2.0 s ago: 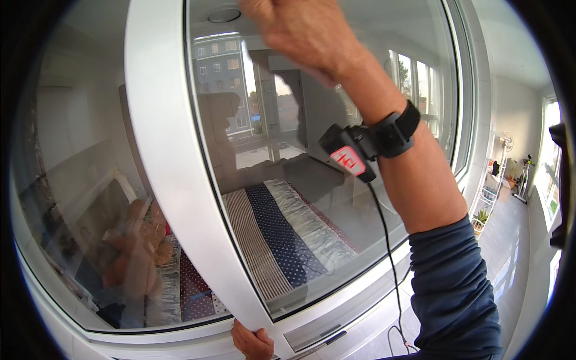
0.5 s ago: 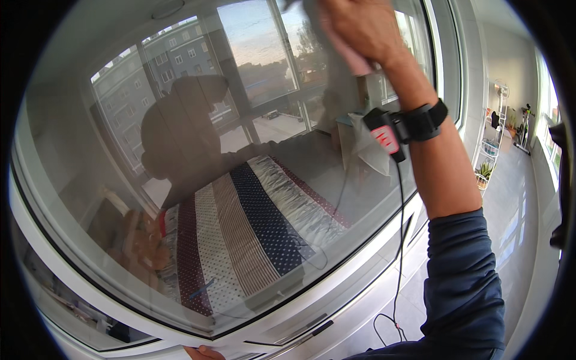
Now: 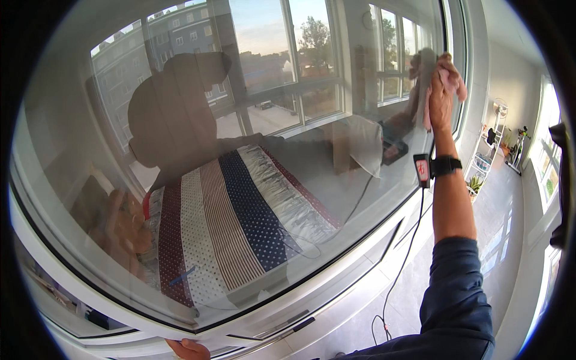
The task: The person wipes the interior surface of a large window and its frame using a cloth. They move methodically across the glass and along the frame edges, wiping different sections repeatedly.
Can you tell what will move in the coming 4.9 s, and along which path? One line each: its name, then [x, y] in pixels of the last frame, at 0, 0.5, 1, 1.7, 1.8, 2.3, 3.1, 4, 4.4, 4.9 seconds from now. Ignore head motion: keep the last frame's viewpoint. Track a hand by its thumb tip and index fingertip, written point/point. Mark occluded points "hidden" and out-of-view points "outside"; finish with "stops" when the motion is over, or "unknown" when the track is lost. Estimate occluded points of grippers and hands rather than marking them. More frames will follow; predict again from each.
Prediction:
pink cleaning cloth: [447, 83] [327, 157] [172, 305] [343, 219] [386, 189] [416, 191] [211, 336] [113, 307] [138, 301] [96, 332]
left hand: [179, 337]/[161, 330] [192, 337]/[176, 324] [193, 335]/[173, 321] [180, 336]/[165, 324] [179, 337]/[163, 325] [173, 340]/[156, 330] [193, 344]/[179, 331] [119, 316]/[109, 308] [146, 307]/[137, 295] [99, 327]/[83, 328]
right hand: [436, 76]/[441, 63] [288, 181]/[282, 139] [163, 318]/[142, 301] [311, 237]/[318, 214] [359, 196]/[370, 175] [411, 190]/[411, 182] [210, 349]/[201, 337] [172, 332]/[158, 315] [192, 329]/[180, 315] [220, 317]/[208, 307]

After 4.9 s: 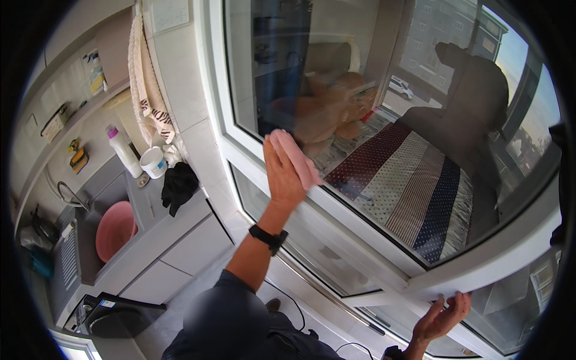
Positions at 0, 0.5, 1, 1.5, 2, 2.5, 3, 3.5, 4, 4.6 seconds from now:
pink cleaning cloth: [295, 158] [247, 135] [322, 192] [423, 243] [453, 232] [540, 141] hidden hidden outside [243, 45]
left hand: [303, 158]/[285, 137] [252, 133]/[242, 125] [334, 205]/[323, 180] [424, 272]/[438, 263] [435, 246]/[466, 247] [536, 151]/[557, 135] unknown
right hand: [443, 302]/[459, 294] [446, 307]/[459, 302] [436, 301]/[442, 295] [431, 302]/[438, 294] [420, 302]/[429, 296] [415, 302]/[425, 296] [421, 305]/[426, 302] [423, 303]/[434, 298] [442, 294]/[443, 299] [436, 295]/[439, 301]

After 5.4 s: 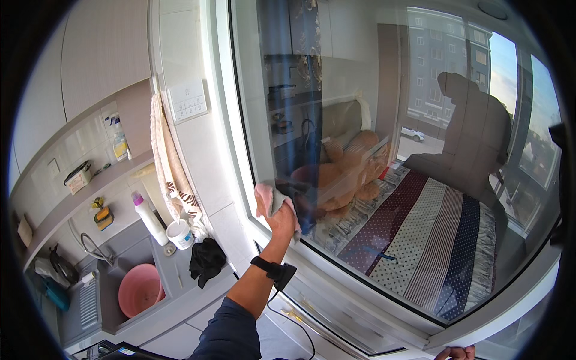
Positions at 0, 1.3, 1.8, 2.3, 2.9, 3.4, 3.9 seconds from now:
pink cleaning cloth: [275, 202] [545, 97] [255, 21] outside hidden hidden [259, 2]
right hand: [452, 346]/[451, 351] [440, 349]/[446, 345] [451, 347]/[459, 349] [448, 349]/[455, 350] [439, 357]/[448, 351] [442, 355]/[449, 350] [448, 349]/[450, 351]

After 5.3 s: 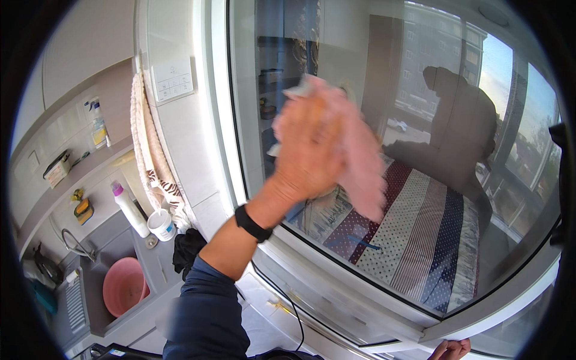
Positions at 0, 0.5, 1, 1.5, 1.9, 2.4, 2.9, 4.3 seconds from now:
pink cleaning cloth: [347, 139] [240, 127] [357, 195] [471, 281] [383, 267] [259, 200] [331, 259] [346, 285]
left hand: [343, 148]/[339, 115] [223, 109]/[244, 106] [358, 186]/[353, 163] [468, 301]/[485, 285] [383, 281]/[391, 262] [270, 207]/[254, 183] [337, 266]/[326, 243] [353, 294]/[354, 294]

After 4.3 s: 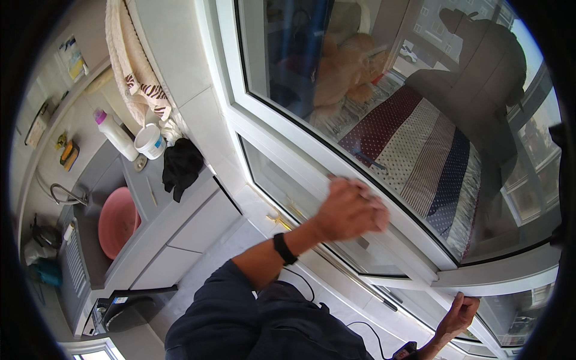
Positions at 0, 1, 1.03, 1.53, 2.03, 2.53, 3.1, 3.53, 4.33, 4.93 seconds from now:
pink cleaning cloth: [364, 202] [381, 226] [391, 236] [417, 260] [328, 183] [235, 114] [232, 128] [304, 181] [427, 290] [390, 252]
left hand: [372, 215]/[374, 216] [377, 240]/[385, 230] [388, 250]/[395, 241] [413, 283]/[421, 278] [335, 200]/[332, 188] [244, 118]/[234, 107] [234, 125]/[233, 121] [317, 185]/[311, 175] [426, 300]/[432, 294] [391, 258]/[395, 257]
right hand: [461, 296]/[460, 304] [452, 297]/[456, 303] [451, 297]/[456, 302] [451, 301]/[456, 300] [463, 300]/[461, 304] [465, 300]/[462, 306] [462, 302]/[461, 305] [449, 306]/[454, 300] [447, 304]/[453, 300] [398, 332]/[404, 327]

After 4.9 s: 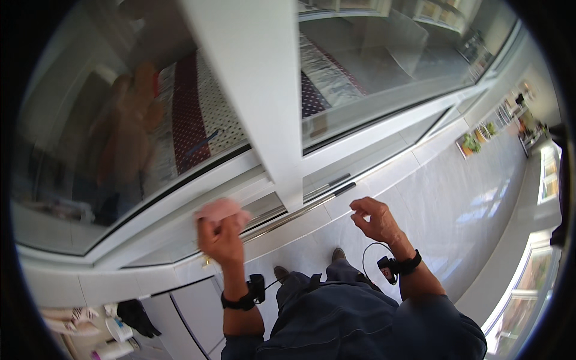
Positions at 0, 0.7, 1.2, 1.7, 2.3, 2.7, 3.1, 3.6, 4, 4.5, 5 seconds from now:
pink cleaning cloth: [220, 212] [300, 192] [355, 150] [341, 156] [389, 129] [455, 104] [475, 90] [468, 101] [441, 114] [286, 190] [322, 174]
left hand: [230, 211]/[229, 208] [281, 183]/[281, 175] [352, 155]/[352, 147] [285, 196]/[283, 185] [232, 181]/[216, 172] [275, 151]/[252, 142] [283, 141]/[261, 132] [251, 158]/[232, 150] [234, 175]/[215, 167] [245, 178]/[228, 162] [232, 183]/[208, 172]
right hand: [355, 217]/[353, 207] [360, 206]/[358, 197] [371, 158]/[364, 148] [332, 160]/[345, 152] [394, 125]/[387, 124] [461, 98]/[454, 100] [479, 85]/[473, 87] [464, 98]/[460, 94] [429, 114]/[429, 112] [286, 195]/[282, 198] [322, 170]/[321, 171]

